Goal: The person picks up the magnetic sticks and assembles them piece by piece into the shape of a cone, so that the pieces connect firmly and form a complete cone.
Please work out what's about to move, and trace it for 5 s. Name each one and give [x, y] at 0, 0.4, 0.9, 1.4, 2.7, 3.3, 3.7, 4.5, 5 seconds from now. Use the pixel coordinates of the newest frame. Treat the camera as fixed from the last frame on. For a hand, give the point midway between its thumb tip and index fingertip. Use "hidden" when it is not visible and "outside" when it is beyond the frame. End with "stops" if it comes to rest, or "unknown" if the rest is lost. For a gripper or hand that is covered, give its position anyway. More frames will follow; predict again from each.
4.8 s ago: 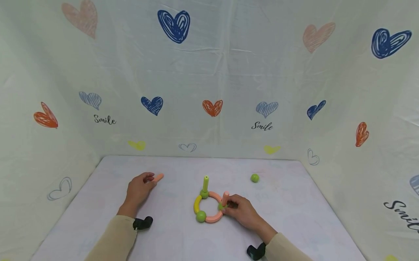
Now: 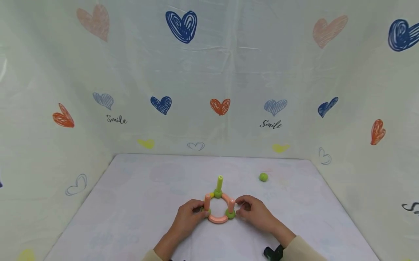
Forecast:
green magnetic ball: [263, 177] [262, 178] [263, 177] [263, 177] [248, 171] [229, 169] [223, 172] stops
right hand: [235, 209] [259, 180] [262, 173] [261, 178] [247, 172] [227, 170] [221, 173] stops

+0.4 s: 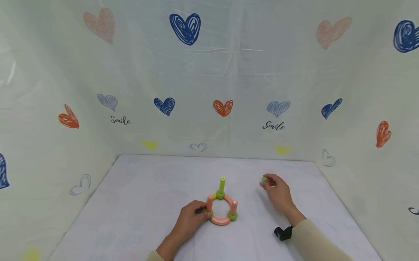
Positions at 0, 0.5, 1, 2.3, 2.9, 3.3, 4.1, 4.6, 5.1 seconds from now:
green magnetic ball: [264, 180] [265, 179] [266, 178] [251, 172] [231, 170] [225, 173] [225, 176] [225, 175] [222, 181]
right hand: [262, 181] [264, 175] [264, 179] [250, 173] [230, 171] [224, 175] [223, 177] [223, 177] [219, 183]

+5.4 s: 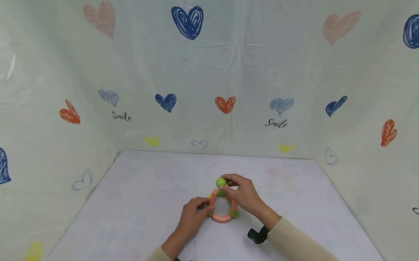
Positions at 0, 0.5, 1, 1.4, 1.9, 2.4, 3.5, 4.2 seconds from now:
left hand: [211, 207] [212, 207] [212, 207] [212, 207] [212, 206] [212, 197] [222, 187] [224, 188]
right hand: [218, 185] [217, 186] [217, 187] [217, 187] [223, 185] [238, 194] [229, 204] [226, 203]

